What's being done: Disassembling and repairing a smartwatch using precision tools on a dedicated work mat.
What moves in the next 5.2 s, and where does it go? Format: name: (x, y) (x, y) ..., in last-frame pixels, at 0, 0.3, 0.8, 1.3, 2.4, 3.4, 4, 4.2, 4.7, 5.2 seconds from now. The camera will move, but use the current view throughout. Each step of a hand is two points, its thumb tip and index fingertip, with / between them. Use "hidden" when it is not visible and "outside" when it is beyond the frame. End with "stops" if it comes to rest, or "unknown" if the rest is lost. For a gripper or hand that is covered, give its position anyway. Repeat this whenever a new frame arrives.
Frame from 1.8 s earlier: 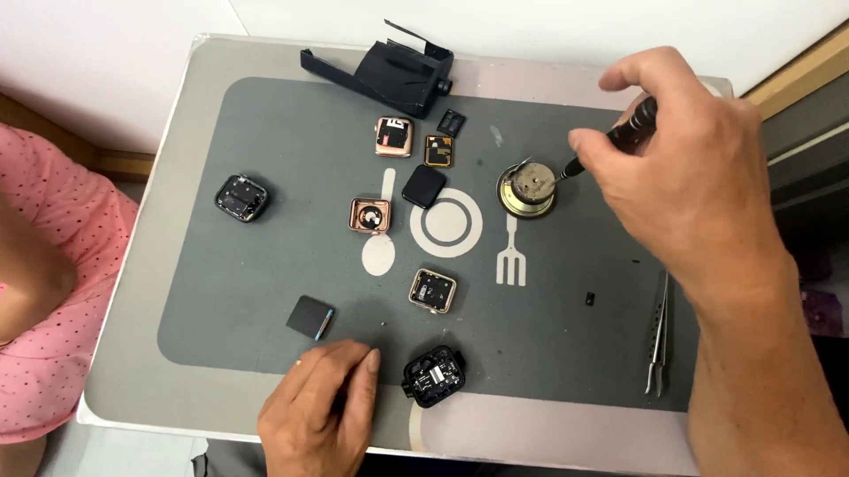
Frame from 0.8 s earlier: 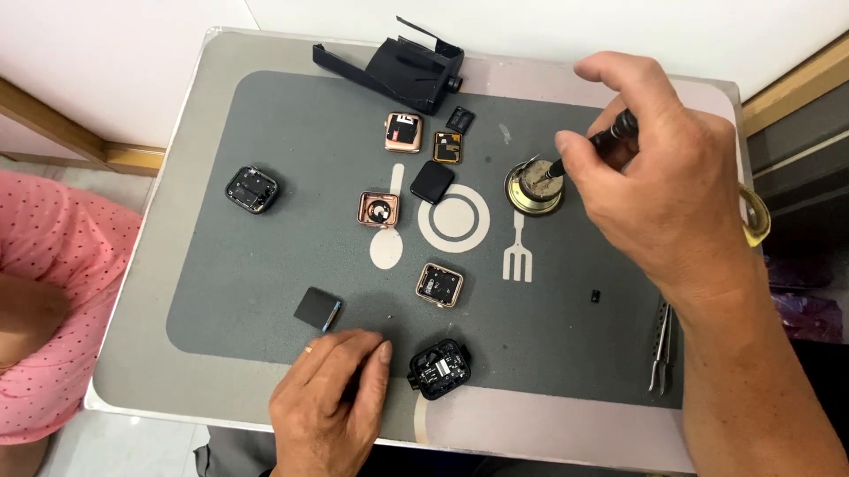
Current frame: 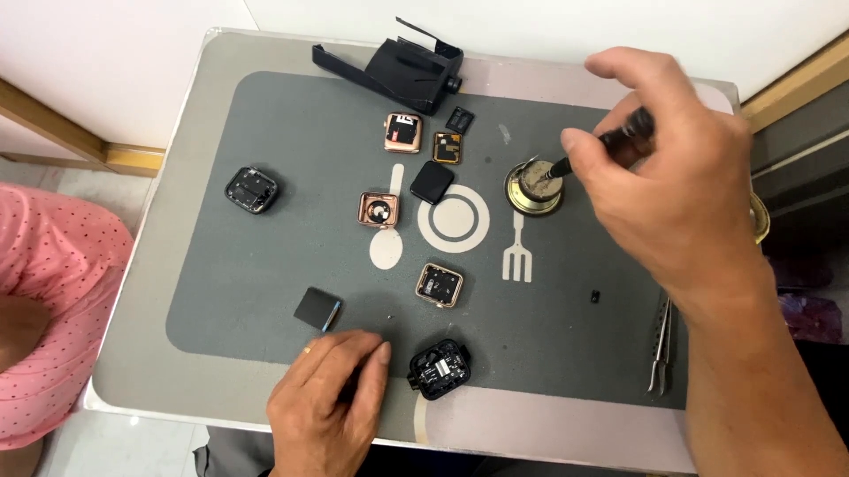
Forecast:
black precision screwdriver: (600, 147) (569, 243) (525, 288) (525, 296) (538, 326) (512, 351) (517, 353) (517, 353) (523, 349) (790, 321)
left hand: (383, 346)/(380, 346) (416, 347)/(405, 324) (413, 344)/(418, 329) (412, 351)/(418, 332) (423, 369)/(414, 346) (407, 358)/(397, 342) (404, 357)/(395, 338) (403, 359)/(395, 338) (400, 359)/(393, 337) (460, 271)/(435, 300)
right hand: (575, 130)/(591, 72) (543, 219)/(578, 139) (513, 264)/(548, 192) (513, 273)/(547, 201) (524, 308)/(560, 234) (488, 342)/(528, 292) (503, 341)/(539, 285) (503, 345)/(538, 286) (517, 338)/(555, 281) (804, 355)/(840, 342)

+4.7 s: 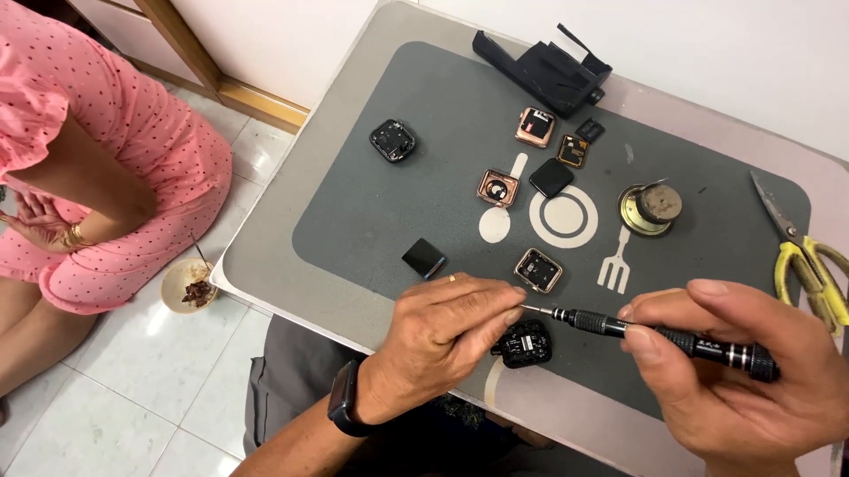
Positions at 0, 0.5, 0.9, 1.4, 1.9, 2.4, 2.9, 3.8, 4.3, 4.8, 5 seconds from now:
black precision screwdriver: (647, 334) outside (778, 450) outside (743, 457) (689, 431) (664, 393) (649, 371) (647, 376) stops
left hand: (520, 314)/(523, 291) (593, 253)/(562, 272) (628, 190)/(616, 200) (651, 174)/(625, 196) (474, 311)/(479, 292) (483, 286)/(462, 308) (473, 287)/(458, 302) (468, 278)/(464, 293) (471, 272)/(461, 291) (484, 280)/(469, 297) (491, 276)/(489, 286)
right hand: (639, 324)/(706, 278) outside outside outside (709, 454)/(746, 390) (700, 422)/(779, 414) (680, 393)/(740, 374) (671, 374)/(720, 345) (665, 378)/(715, 350) stops

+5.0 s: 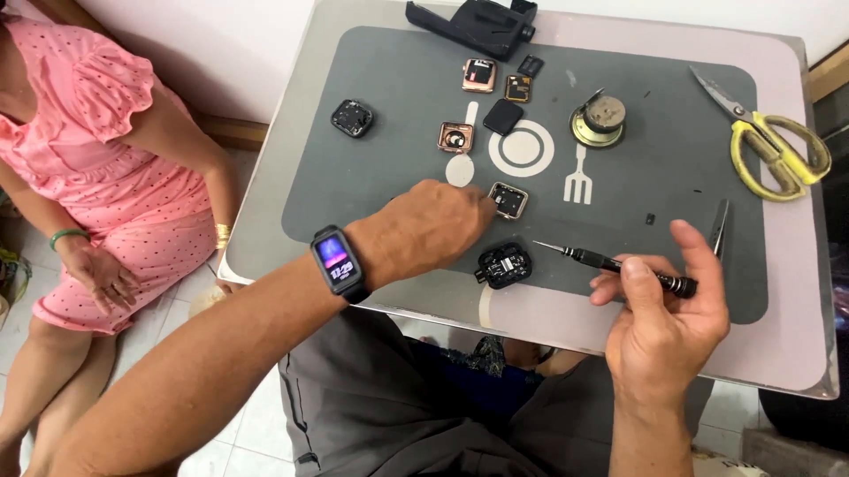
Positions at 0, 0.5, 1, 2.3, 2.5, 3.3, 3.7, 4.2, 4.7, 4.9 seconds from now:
black precision screwdriver: (617, 266) (597, 257) (544, 266) (524, 269) (525, 265) (642, 245) (540, 240) (573, 237) (664, 214) (655, 203)
black smartwatch body with exposed circuit board: (504, 265) (504, 265) (504, 265) (504, 265) (504, 265) (504, 265) (497, 264) (497, 260) (457, 223) (397, 165)
left hand: (463, 215)/(464, 225) (462, 222)/(457, 246) (445, 224)/(440, 251) (442, 216)/(443, 244) (440, 217)/(443, 242) (504, 289)/(477, 222) (498, 282)/(488, 235) (495, 279)/(487, 231) (461, 245)/(450, 199) (409, 196)/(373, 141)
right hand: (631, 261)/(673, 226) (614, 253)/(653, 217) (561, 261)/(604, 227) (529, 265)/(560, 253) (520, 266)/(560, 244) (619, 249)/(650, 197) (556, 254)/(526, 209) (558, 240)/(544, 199) (669, 212)/(677, 185) (678, 206)/(666, 189)

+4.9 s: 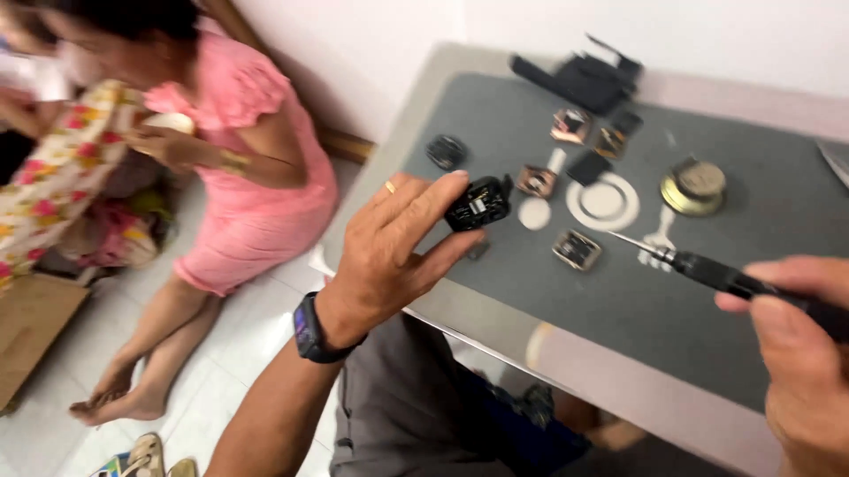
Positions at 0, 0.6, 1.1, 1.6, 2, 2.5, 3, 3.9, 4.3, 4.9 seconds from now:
black precision screwdriver: (743, 285) (673, 318) (598, 291) (623, 293) (607, 298) (579, 291) (568, 285) (562, 286) (543, 286) (549, 285)
black smartwatch body with exposed circuit board: (476, 203) (450, 205) (465, 220) (505, 279) (521, 285) (524, 282) (525, 282) (525, 298) stops
left hand: (482, 231)/(459, 181) (461, 230)/(422, 178) (479, 246)/(447, 192) (515, 304)/(489, 252) (529, 310)/(509, 262) (533, 309)/(512, 258) (534, 309)/(514, 260) (536, 318)/(520, 276) (530, 322)/(522, 278) (527, 322)/(523, 279)
right hand: (769, 293)/(759, 272) (651, 328)/(662, 275) (572, 301)/(635, 270) (622, 307)/(633, 273) (611, 312)/(620, 287) (573, 287)/(582, 272) (571, 284)/(576, 270) (562, 282)/(549, 256) stops

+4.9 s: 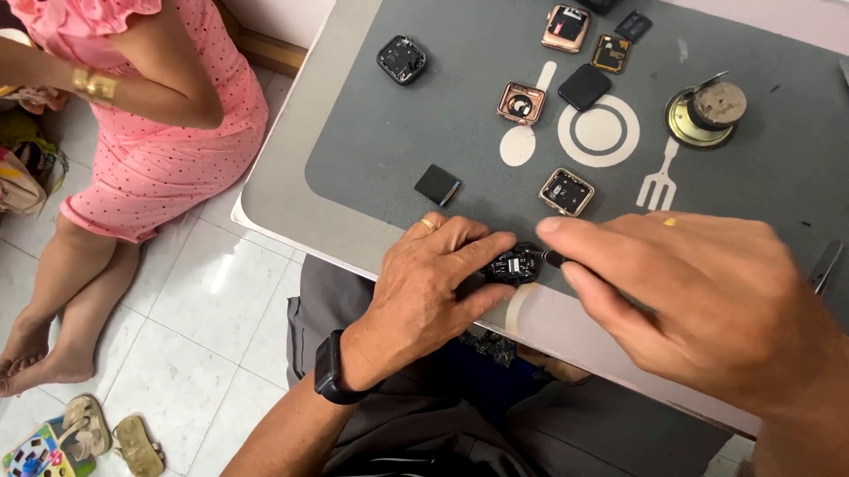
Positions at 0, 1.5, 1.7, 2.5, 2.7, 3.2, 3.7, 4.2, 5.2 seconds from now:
black precision screwdriver: (560, 261) (542, 257) (542, 257) (571, 256) (568, 261) (569, 259) (570, 257) (572, 251) (565, 243)
black smartwatch body with exposed circuit board: (512, 264) (512, 263) (512, 263) (512, 262) (513, 261) (493, 272) (506, 261) stops
right hand: (573, 253)/(557, 230) (554, 248)/(538, 228) (553, 246)/(538, 227) (566, 259)/(552, 232) (559, 258)/(558, 250) (512, 258)/(499, 248) (559, 256)/(569, 246) (540, 250)/(562, 234) (554, 223)/(544, 212)

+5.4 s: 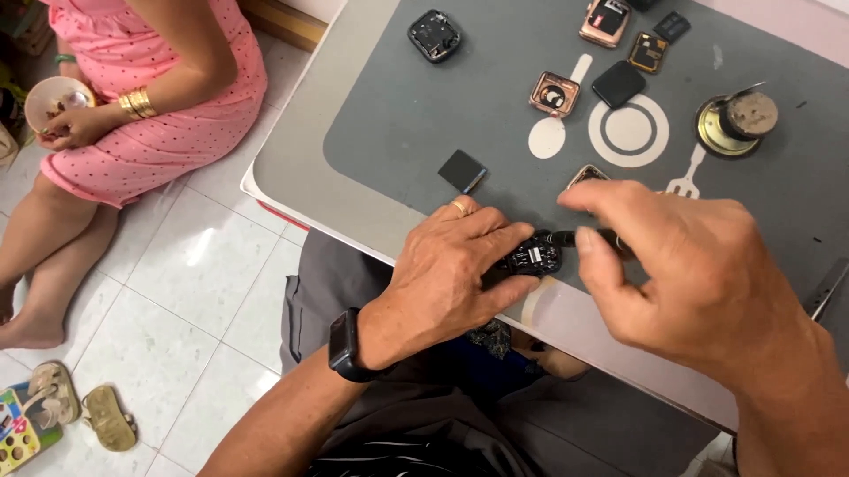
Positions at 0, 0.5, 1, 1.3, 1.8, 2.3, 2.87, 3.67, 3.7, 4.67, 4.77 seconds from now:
black precision screwdriver: (594, 238) (594, 241) (596, 242) (602, 236) (596, 236) (593, 238) (591, 239) (601, 249) (606, 250) (746, 336) (738, 335)
black smartwatch body with exposed circuit board: (533, 254) (533, 252) (533, 253) (534, 252) (533, 253) (533, 253) (533, 253) (533, 256) (533, 256) (547, 270) (547, 268)
right hand: (601, 225)/(577, 200) (605, 225)/(581, 216) (587, 232)/(576, 225) (607, 235)/(593, 206) (597, 223)/(580, 195) (597, 219)/(582, 216) (583, 221)/(587, 214) (587, 225)/(599, 230) (592, 227)/(605, 233) (797, 338)/(825, 327) (790, 339)/(818, 327)

